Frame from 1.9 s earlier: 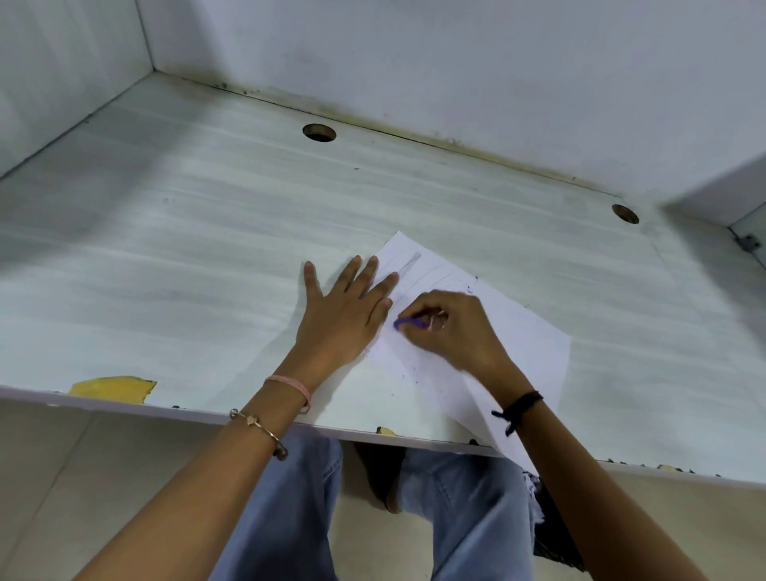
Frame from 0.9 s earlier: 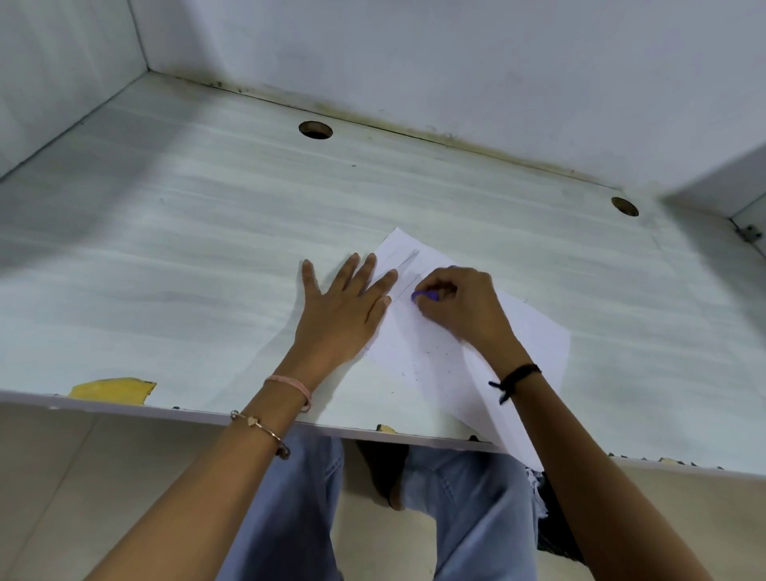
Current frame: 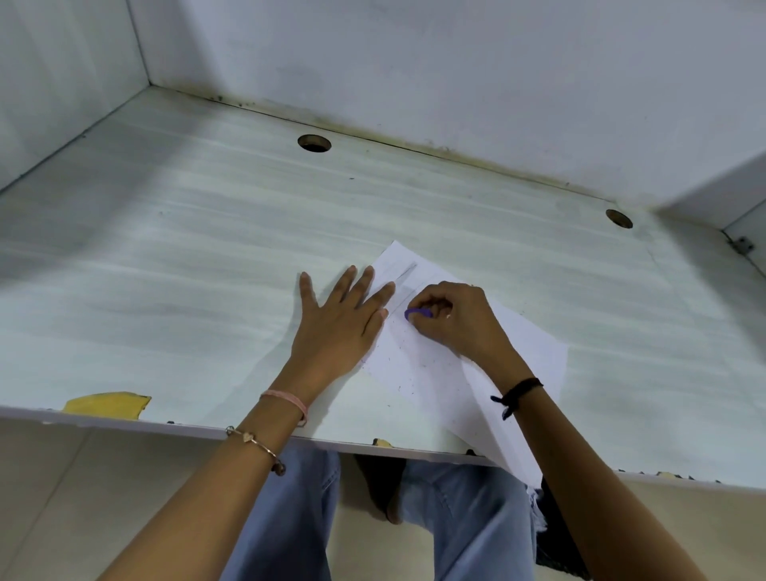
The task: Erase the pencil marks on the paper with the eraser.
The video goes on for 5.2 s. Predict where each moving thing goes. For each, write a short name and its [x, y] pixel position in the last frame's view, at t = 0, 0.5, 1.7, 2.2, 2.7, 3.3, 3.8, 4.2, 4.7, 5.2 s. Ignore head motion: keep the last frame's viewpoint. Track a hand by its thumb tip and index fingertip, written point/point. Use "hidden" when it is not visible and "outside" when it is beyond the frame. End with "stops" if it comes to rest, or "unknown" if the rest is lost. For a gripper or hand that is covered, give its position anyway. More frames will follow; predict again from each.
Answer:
small purple eraser: [418, 311] [429, 296] [451, 295] [445, 301] [435, 307] [438, 298] [461, 291] [462, 291] [430, 307] [468, 292]
white sheet of paper: [457, 351] [457, 351] [450, 369] stops
left hand: [380, 309]/[391, 276] [380, 309]/[391, 275] [434, 337]/[414, 280] stops
right hand: [420, 318]/[416, 315] [426, 303]/[423, 299] [444, 300]/[442, 298] [439, 306]/[437, 303] [432, 313]/[431, 308] [436, 304]/[434, 302] [456, 295]/[454, 293] [457, 296]/[456, 295] [430, 312]/[426, 307] [465, 294]/[466, 294]

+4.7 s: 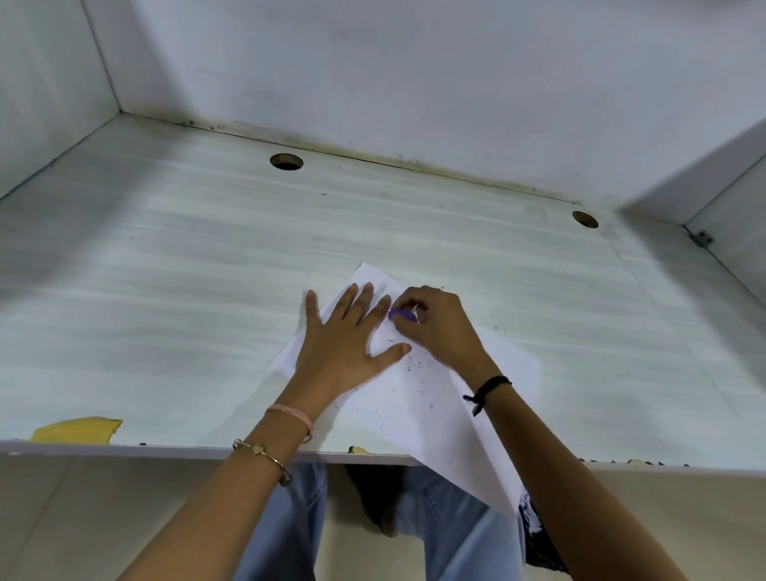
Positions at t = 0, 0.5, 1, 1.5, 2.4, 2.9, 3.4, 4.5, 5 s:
small purple eraser: [402, 314] [440, 297] [418, 299] [368, 336] [350, 363] [356, 346] [368, 333] [360, 358] [365, 330]
white sheet of paper: [420, 374] [421, 375] [431, 364] [428, 356] [423, 352] stops
left hand: [405, 341]/[387, 288] [405, 341]/[385, 289] [351, 298]/[359, 282] [354, 367]/[340, 299] [330, 331]/[343, 300] stops
right hand: [403, 319]/[399, 314] [437, 300]/[438, 299] [419, 305]/[418, 306] [362, 342]/[360, 334] [344, 370]/[344, 363] [349, 355]/[347, 351] [360, 338]/[360, 335] [355, 363]/[353, 360] [360, 337]/[359, 335]

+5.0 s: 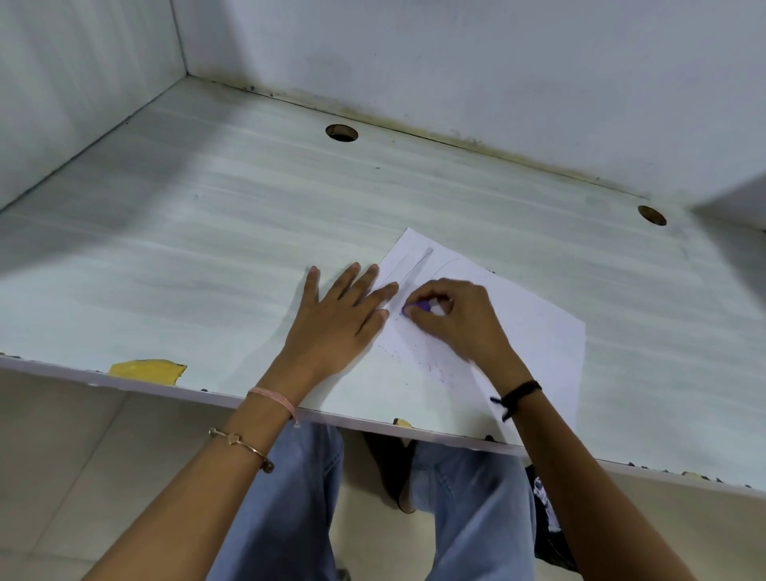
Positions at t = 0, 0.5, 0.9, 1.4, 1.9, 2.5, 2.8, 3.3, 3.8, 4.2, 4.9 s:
small purple eraser: [415, 307] [427, 291] [415, 305] [435, 282] [414, 305] [444, 277] [444, 283] [445, 284] [442, 278] [448, 270] [433, 286]
left hand: [382, 308]/[395, 275] [381, 307]/[395, 275] [382, 308]/[395, 275] [381, 307]/[395, 274] [380, 308]/[394, 274] [381, 309]/[395, 277] [418, 317]/[404, 278] [445, 320]/[410, 256] stops
right hand: [410, 312]/[410, 310] [420, 295]/[420, 294] [410, 311]/[409, 310] [430, 286]/[427, 286] [408, 310]/[408, 310] [440, 281]/[439, 281] [439, 285]/[437, 284] [440, 293]/[434, 282] [436, 285]/[435, 278] [442, 276]/[441, 271] [428, 293]/[427, 288]

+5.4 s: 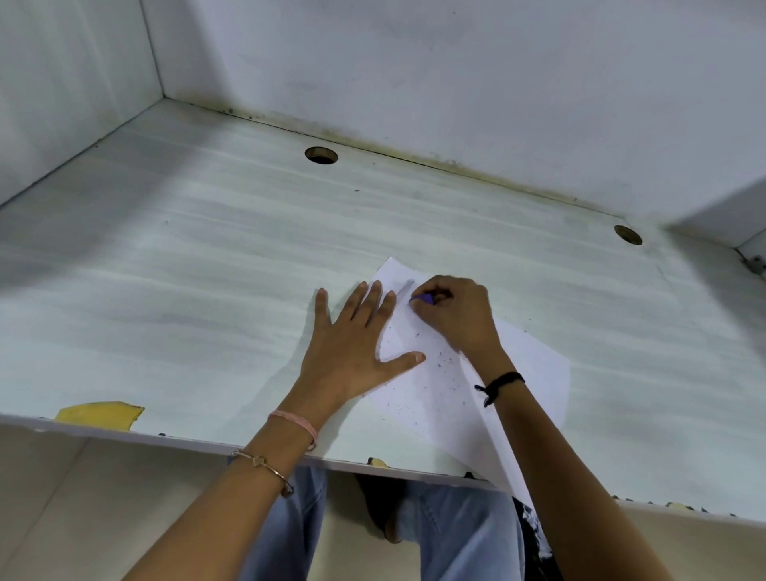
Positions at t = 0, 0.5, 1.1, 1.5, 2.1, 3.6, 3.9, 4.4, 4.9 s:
small purple eraser: [423, 298] [428, 299] [439, 295] [447, 292] [450, 293] [434, 304] [443, 295] [420, 307] [377, 339]
white sheet of paper: [455, 369] [457, 370] [457, 373] [449, 382] [447, 382] [448, 382] [447, 382] [461, 373] [459, 371]
left hand: [421, 350]/[392, 285] [421, 351]/[391, 286] [417, 337]/[394, 289] [430, 337]/[408, 288] [430, 337]/[414, 282] [430, 336]/[412, 283] [403, 306]/[393, 276] [373, 350]/[368, 311] [381, 372]/[354, 299]
right hand: [418, 303]/[417, 300] [422, 302]/[423, 300] [438, 301]/[437, 296] [446, 295]/[448, 293] [448, 296]/[447, 292] [434, 309]/[433, 306] [441, 300]/[441, 298] [421, 310]/[420, 309] [373, 348]/[370, 344]

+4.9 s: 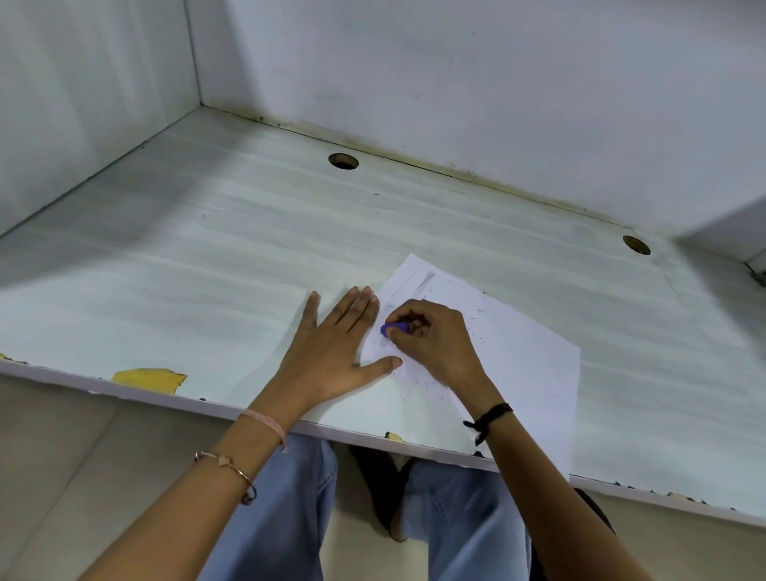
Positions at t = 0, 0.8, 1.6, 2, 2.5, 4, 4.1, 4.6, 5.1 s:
small purple eraser: [395, 327] [404, 314] [388, 327] [403, 313] [397, 311] [420, 292] [402, 308] [427, 295] [423, 311]
left hand: [399, 356]/[374, 291] [395, 355]/[374, 290] [396, 357]/[374, 291] [395, 356]/[374, 290] [396, 355]/[374, 290] [395, 356]/[374, 290] [395, 355]/[374, 290] [394, 349]/[375, 295] [428, 343]/[397, 278]
right hand: [391, 335]/[388, 331] [399, 319]/[397, 316] [388, 332]/[385, 329] [399, 319]/[397, 317] [397, 317]/[393, 315] [416, 295]/[414, 294] [403, 312]/[401, 311] [429, 298]/[425, 296] [419, 316]/[417, 309]

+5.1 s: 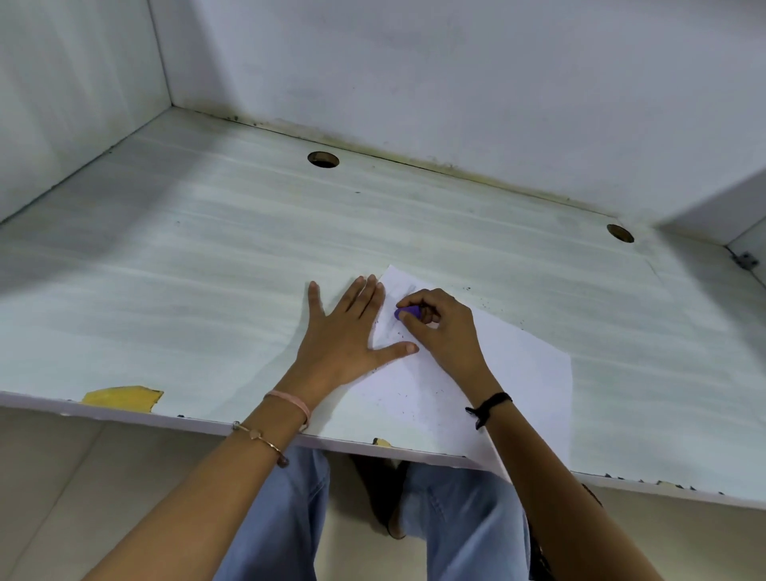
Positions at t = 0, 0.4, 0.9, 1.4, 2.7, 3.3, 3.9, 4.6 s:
small purple eraser: [408, 311] [402, 308] [406, 299] [399, 309] [404, 299] [409, 293] [415, 281] [403, 300]
left hand: [414, 344]/[381, 278] [413, 342]/[384, 278] [413, 341]/[383, 278] [412, 342]/[384, 278] [412, 341]/[383, 278] [413, 342]/[383, 279] [412, 342]/[382, 279] [367, 306]/[372, 280]
right hand: [405, 316]/[401, 309] [397, 314]/[394, 309] [401, 302]/[399, 299] [397, 313]/[394, 311] [405, 301]/[406, 300] [412, 294]/[412, 292] [416, 284]/[417, 282] [401, 303]/[402, 303]

